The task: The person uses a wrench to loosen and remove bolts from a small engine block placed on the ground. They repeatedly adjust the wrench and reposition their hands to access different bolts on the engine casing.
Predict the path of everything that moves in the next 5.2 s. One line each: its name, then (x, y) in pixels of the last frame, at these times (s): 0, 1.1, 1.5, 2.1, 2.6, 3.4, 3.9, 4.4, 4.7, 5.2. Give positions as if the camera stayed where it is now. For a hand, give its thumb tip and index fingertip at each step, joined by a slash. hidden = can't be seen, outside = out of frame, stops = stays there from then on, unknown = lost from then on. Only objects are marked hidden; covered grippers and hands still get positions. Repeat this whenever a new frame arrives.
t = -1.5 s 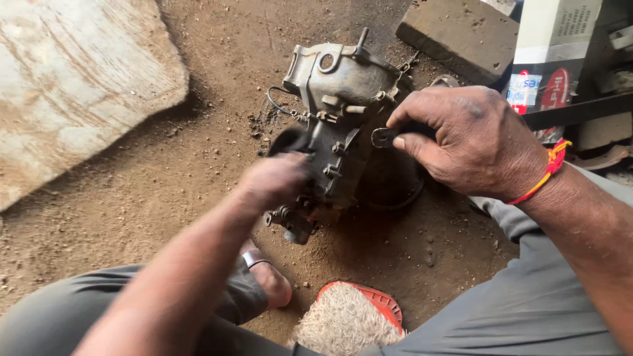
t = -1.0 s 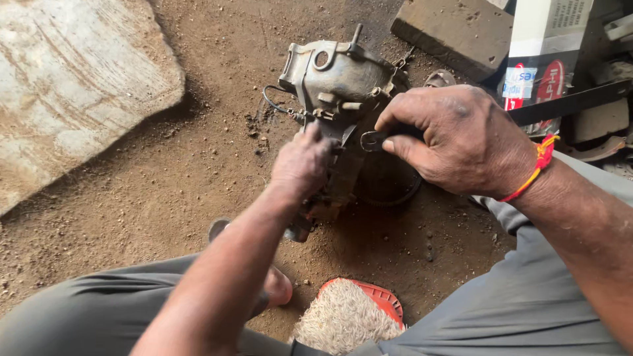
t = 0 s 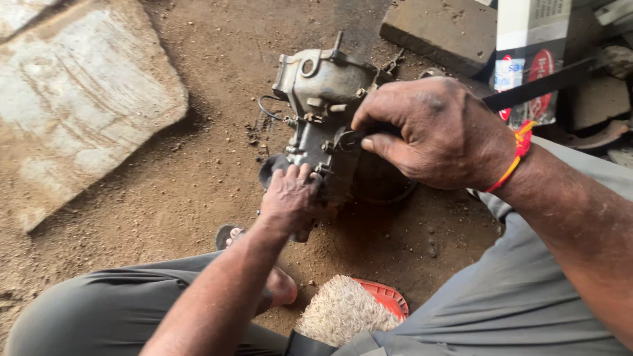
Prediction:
long flat hacksaw blade: (482, 103) (474, 95) (476, 95) (472, 90) (482, 99) (472, 98) (476, 103) (465, 144) (418, 148) (401, 135)
dark grey rag: (275, 170) (263, 156) (298, 136) (274, 154) (263, 185) (274, 159) (268, 184) (216, 139) (232, 185) (237, 189)
left hand: (327, 213)/(312, 181) (254, 170)/(262, 157) (303, 163)/(312, 134) (313, 151)/(327, 134) (301, 189)/(301, 183) (328, 148)/(326, 140) (299, 206)/(304, 204) (216, 148)/(222, 156) (230, 179)/(221, 177) (219, 165)/(223, 170)
right hand: (367, 145)/(363, 127) (364, 139)/(359, 119) (366, 137)/(360, 120) (371, 132)/(367, 117) (377, 135)/(370, 122) (371, 131)/(366, 120) (380, 132)/(373, 123) (370, 158)/(361, 144) (342, 155)/(341, 147) (338, 158)/(340, 160)

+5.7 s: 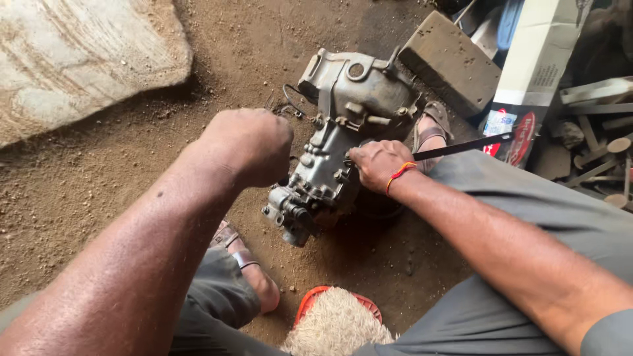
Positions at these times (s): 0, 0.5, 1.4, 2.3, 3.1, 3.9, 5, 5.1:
long flat hacksaw blade: (433, 152) (440, 165) (446, 176) (441, 164) (418, 185) (426, 193) stops
dark grey rag: (281, 180) (287, 172) (280, 172) (302, 174) (284, 158) (280, 160) stops
left hand: (271, 148)/(270, 150) (276, 152)/(268, 156) (281, 148)/(276, 148) (295, 149)/(287, 160) (331, 184)/(302, 155) stops
right hand: (362, 162)/(359, 160) (366, 160)/(363, 156) (377, 165)/(364, 158) (370, 169)/(370, 170) (354, 166)/(351, 155) (361, 165)/(357, 155) (361, 168)/(355, 158) (362, 165)/(358, 154)

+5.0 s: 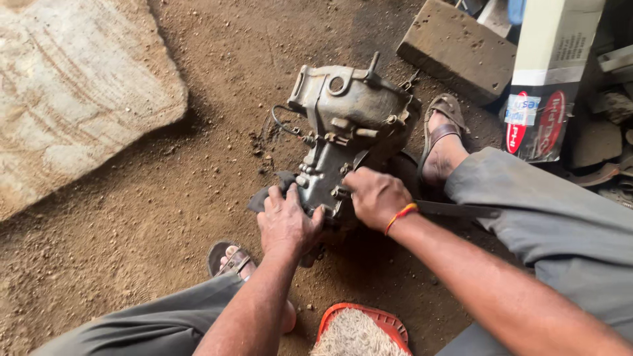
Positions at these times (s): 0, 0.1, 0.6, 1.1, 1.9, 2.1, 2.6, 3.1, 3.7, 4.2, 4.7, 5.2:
long flat hacksaw blade: (421, 207) (422, 209) (422, 201) (346, 168) (364, 158) (383, 174) (402, 166) (406, 136) (388, 126) (387, 121) (400, 126) (384, 138)
right hand: (352, 194)/(345, 184) (352, 190)/(347, 179) (355, 190)/(347, 182) (345, 177)/(346, 160) (344, 173)/(347, 173) (338, 201)/(341, 198) (354, 186)/(350, 179) (351, 172)/(350, 166) (349, 178)/(344, 172) (345, 175)/(341, 170) (344, 172)/(341, 168) (337, 176)/(334, 171)

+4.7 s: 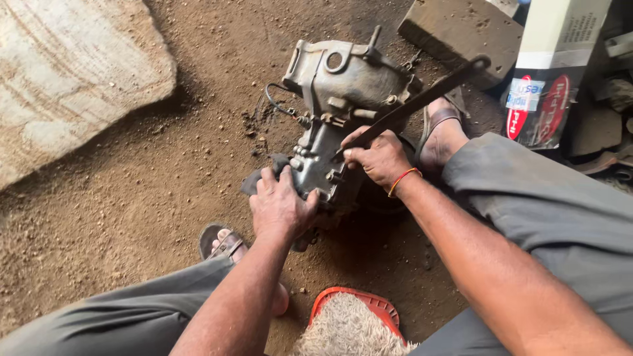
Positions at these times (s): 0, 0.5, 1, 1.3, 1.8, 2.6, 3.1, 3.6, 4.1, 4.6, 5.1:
long flat hacksaw blade: (408, 107) (391, 119) (381, 101) (377, 106) (356, 104) (311, 131) (338, 153) (347, 156) (375, 149) (386, 150) (369, 162)
left hand: (319, 193)/(284, 167) (319, 195)/(286, 167) (320, 195)/(287, 168) (320, 193)/(288, 166) (323, 190)/(291, 164) (301, 187)/(283, 167) stops
right hand: (347, 154)/(344, 149) (339, 158)/(337, 153) (338, 156)/(335, 148) (338, 158)/(333, 150) (332, 158)/(326, 150) (317, 172)/(312, 163) (329, 174)/(330, 168) (324, 181)/(337, 174) (335, 168)/(342, 171) (341, 169)/(349, 172) (334, 179)/(342, 180)

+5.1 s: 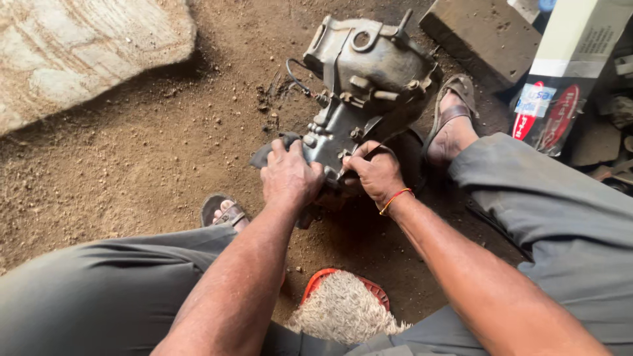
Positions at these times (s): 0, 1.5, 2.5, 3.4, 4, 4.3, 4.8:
long flat hacksaw blade: (381, 145) (362, 138) (362, 128) outside outside outside outside
dark grey rag: (271, 149) (268, 149) (270, 148) (343, 109) (309, 145) (341, 69) (331, 118)
left hand: (313, 165)/(294, 144) (311, 163)/(291, 143) (315, 161)/(295, 141) (357, 181)/(363, 135) (320, 154)/(304, 160) (357, 113)/(350, 82) (367, 177)/(362, 126)
right hand: (345, 159)/(352, 161) (335, 155)/(339, 162) (334, 154)/(341, 159) (505, 116)/(506, 123) (521, 110)/(520, 117) (510, 119)/(517, 128) (511, 119)/(513, 129)

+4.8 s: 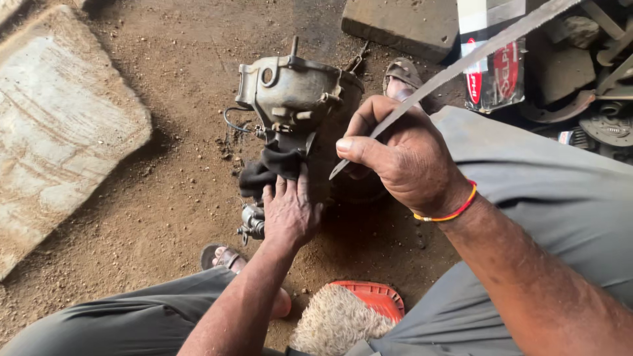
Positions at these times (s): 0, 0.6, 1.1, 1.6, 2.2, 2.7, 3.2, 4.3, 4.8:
long flat hacksaw blade: (445, 75) (366, 117) (321, 196) (249, 197) (212, 192) (208, 139) (210, 136) (222, 133) (228, 131)
dark grey rag: (271, 166) (286, 156) (251, 182) (268, 210) (299, 172) (287, 200) (276, 183) (342, 219) (295, 191)
left hand: (322, 205)/(301, 162) (313, 194)/(307, 173) (260, 208)/(258, 211) (256, 173)/(268, 187) (217, 178)/(224, 188) (207, 168)/(217, 173) (209, 157)/(217, 160) (223, 158)/(230, 160) (227, 170)/(232, 171)
right hand: (342, 147)/(354, 152) (327, 162)/(336, 153) (334, 210)/(335, 208) (267, 203)/(257, 196) (293, 190)/(310, 146) (285, 173)/(278, 169) (281, 165)/(270, 166) (357, 205)/(353, 207) (307, 216)/(295, 204)

